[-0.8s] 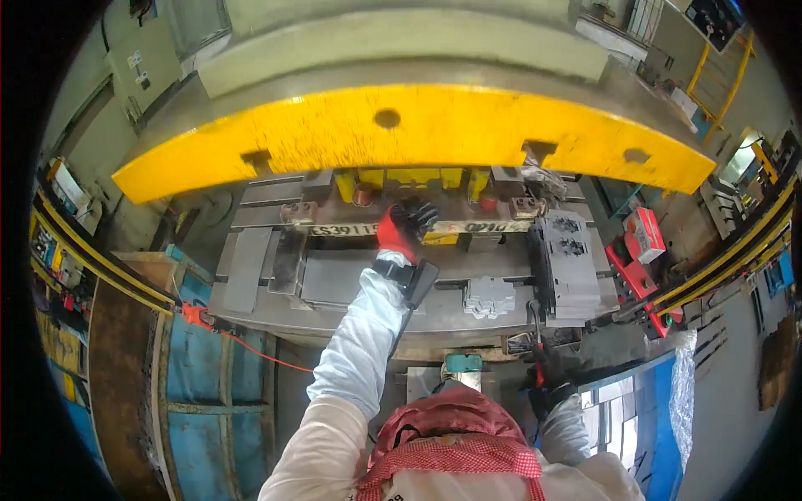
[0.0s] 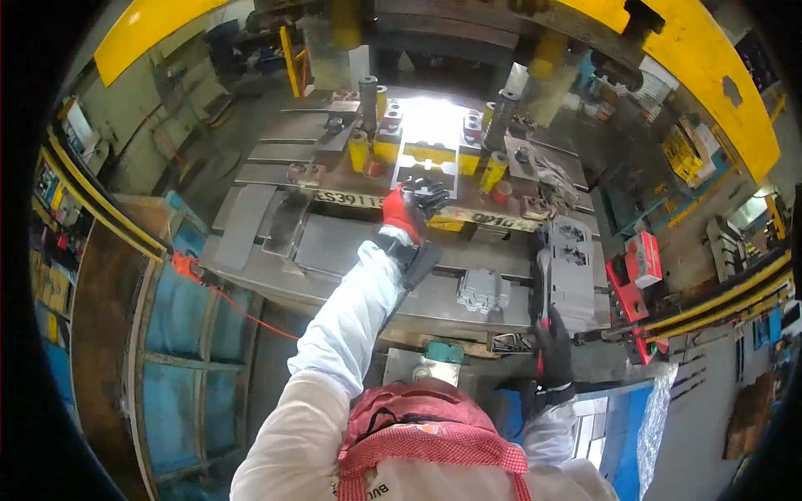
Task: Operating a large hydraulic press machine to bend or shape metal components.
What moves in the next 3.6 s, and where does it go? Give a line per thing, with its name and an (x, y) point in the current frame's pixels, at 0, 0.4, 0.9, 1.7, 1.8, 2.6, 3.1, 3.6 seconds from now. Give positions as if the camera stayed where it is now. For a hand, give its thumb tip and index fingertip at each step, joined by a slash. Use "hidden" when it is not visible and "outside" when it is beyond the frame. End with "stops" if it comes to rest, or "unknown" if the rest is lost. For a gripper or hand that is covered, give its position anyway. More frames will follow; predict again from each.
red-handled magnetic pickup tool: (543, 313) (465, 151) (516, 321) (449, 268) (453, 276) (485, 236) (474, 234) (509, 268)
metal strip with punched cutouts: (429, 148) (427, 144) (286, 271) hidden hidden hidden hidden hidden
flat rectangular metal sheet: (345, 245) (345, 245) (345, 245) (345, 245) (345, 245) (436, 142) (429, 147) (431, 149)
small stamped metal plate: hidden (434, 119) (485, 277) hidden hidden hidden hidden (485, 289)
left hand: (408, 177)/(429, 178) (406, 180)/(426, 179) (264, 336)/(263, 313) (359, 316)/(365, 301) (374, 303)/(386, 290) (411, 174)/(420, 168) (406, 178)/(432, 195) (406, 179)/(435, 185)
right hand: (532, 326)/(542, 308) (458, 143)/(453, 145) (516, 343)/(516, 316) (455, 289)/(442, 269) (461, 303)/(450, 275) (494, 257)/(483, 242) (483, 251)/(473, 240) (509, 289)/(504, 282)

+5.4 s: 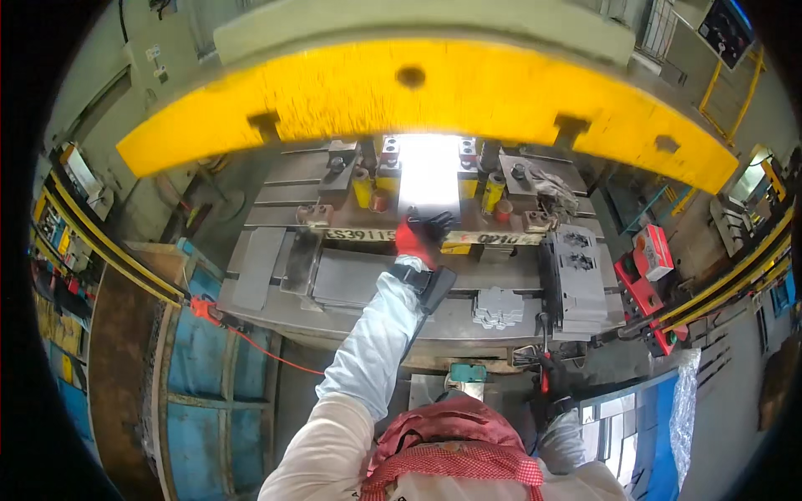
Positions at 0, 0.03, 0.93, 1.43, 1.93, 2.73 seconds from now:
red-handled magnetic pickup tool: (545, 354) (545, 355) (555, 343) (462, 179) (533, 332) (544, 349)
small stamped metal plate: hidden hidden hidden (431, 146) (503, 284) (498, 307)
left hand: (411, 206)/(429, 204) (413, 205)/(430, 203) (407, 206)/(438, 207) (405, 212)/(422, 216) (413, 213)/(433, 223) (413, 183)/(428, 185)
right hand: (544, 356)/(541, 355) (543, 356)/(541, 355) (546, 356)/(557, 338) (453, 173)/(447, 170) (533, 353)/(533, 330) (541, 371)/(539, 364)

